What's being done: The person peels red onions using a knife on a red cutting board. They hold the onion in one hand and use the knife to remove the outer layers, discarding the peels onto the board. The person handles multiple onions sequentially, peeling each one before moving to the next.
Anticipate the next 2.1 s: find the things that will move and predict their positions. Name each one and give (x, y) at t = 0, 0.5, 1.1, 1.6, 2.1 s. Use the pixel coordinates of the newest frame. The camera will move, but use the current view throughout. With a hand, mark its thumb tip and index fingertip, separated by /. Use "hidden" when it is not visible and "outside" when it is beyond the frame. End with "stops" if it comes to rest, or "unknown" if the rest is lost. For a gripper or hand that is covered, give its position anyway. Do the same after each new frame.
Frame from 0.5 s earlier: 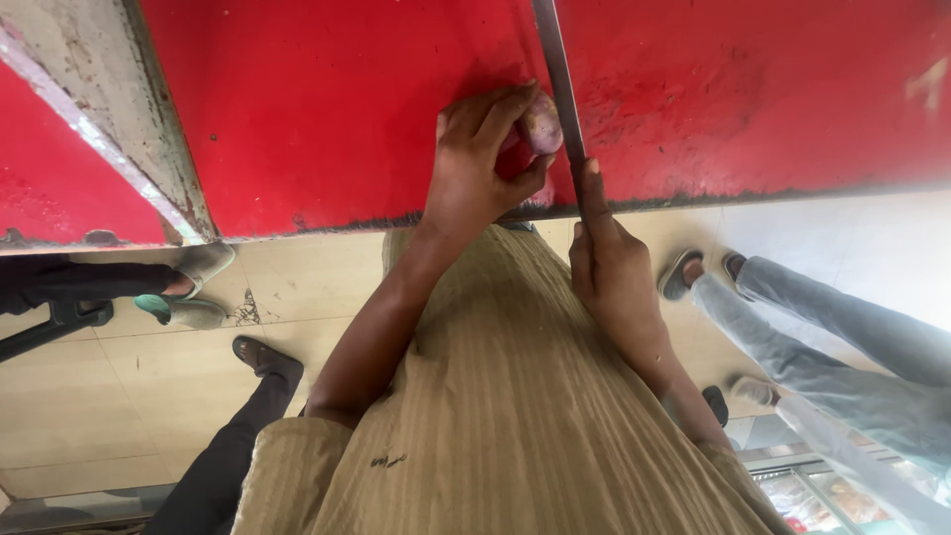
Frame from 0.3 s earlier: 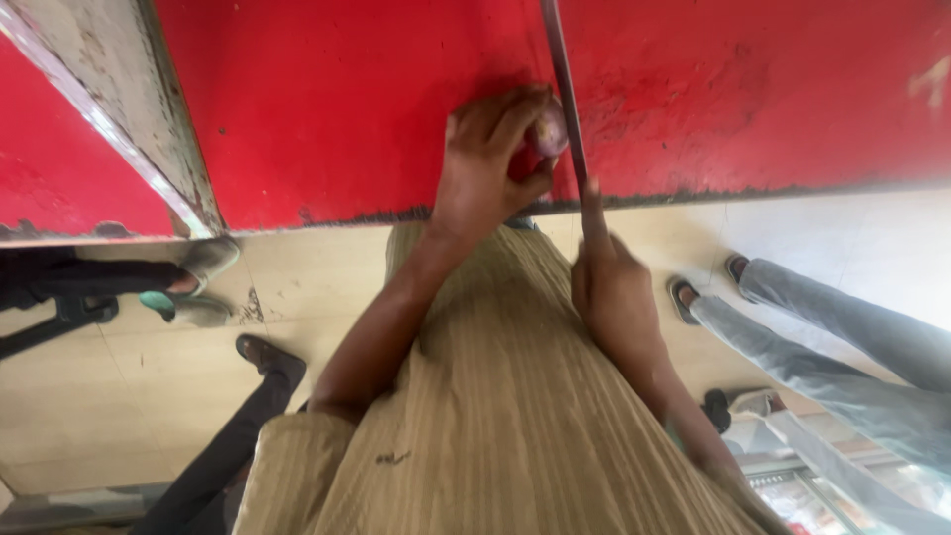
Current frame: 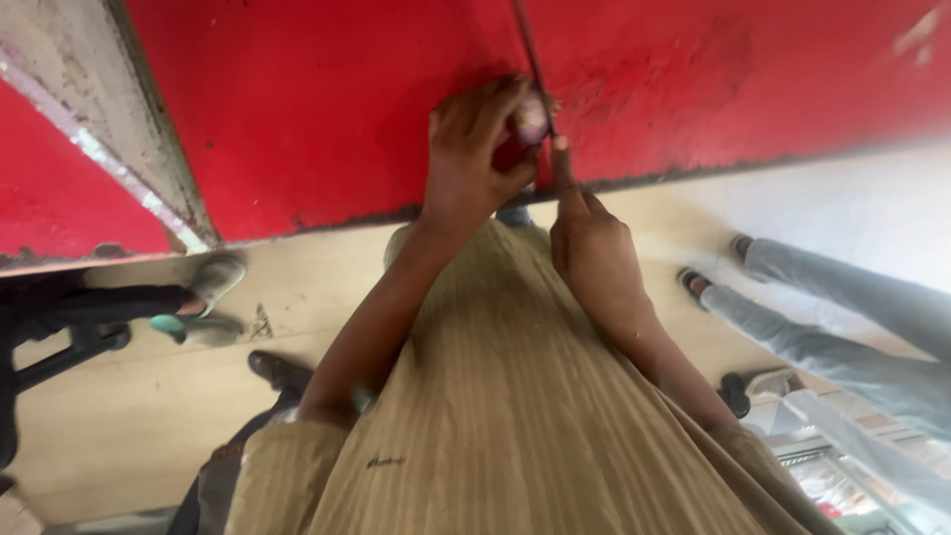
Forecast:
red onion: (530, 117) (511, 108) (536, 182) (525, 185) (496, 130)
long steel knife: (539, 86) (712, 84) (550, 67) (525, 103) (443, 298)
onion end slice: hidden (754, 34) (923, 10) stops
left hand: (535, 156)/(523, 85) (521, 142)/(494, 59) (530, 219)/(539, 125) (510, 216)/(514, 135) (503, 171)/(508, 122)
right hand: (571, 230)/(577, 152) (670, 206)/(692, 156) (555, 217)/(578, 186) (543, 235)/(598, 204) (521, 258)/(568, 239)

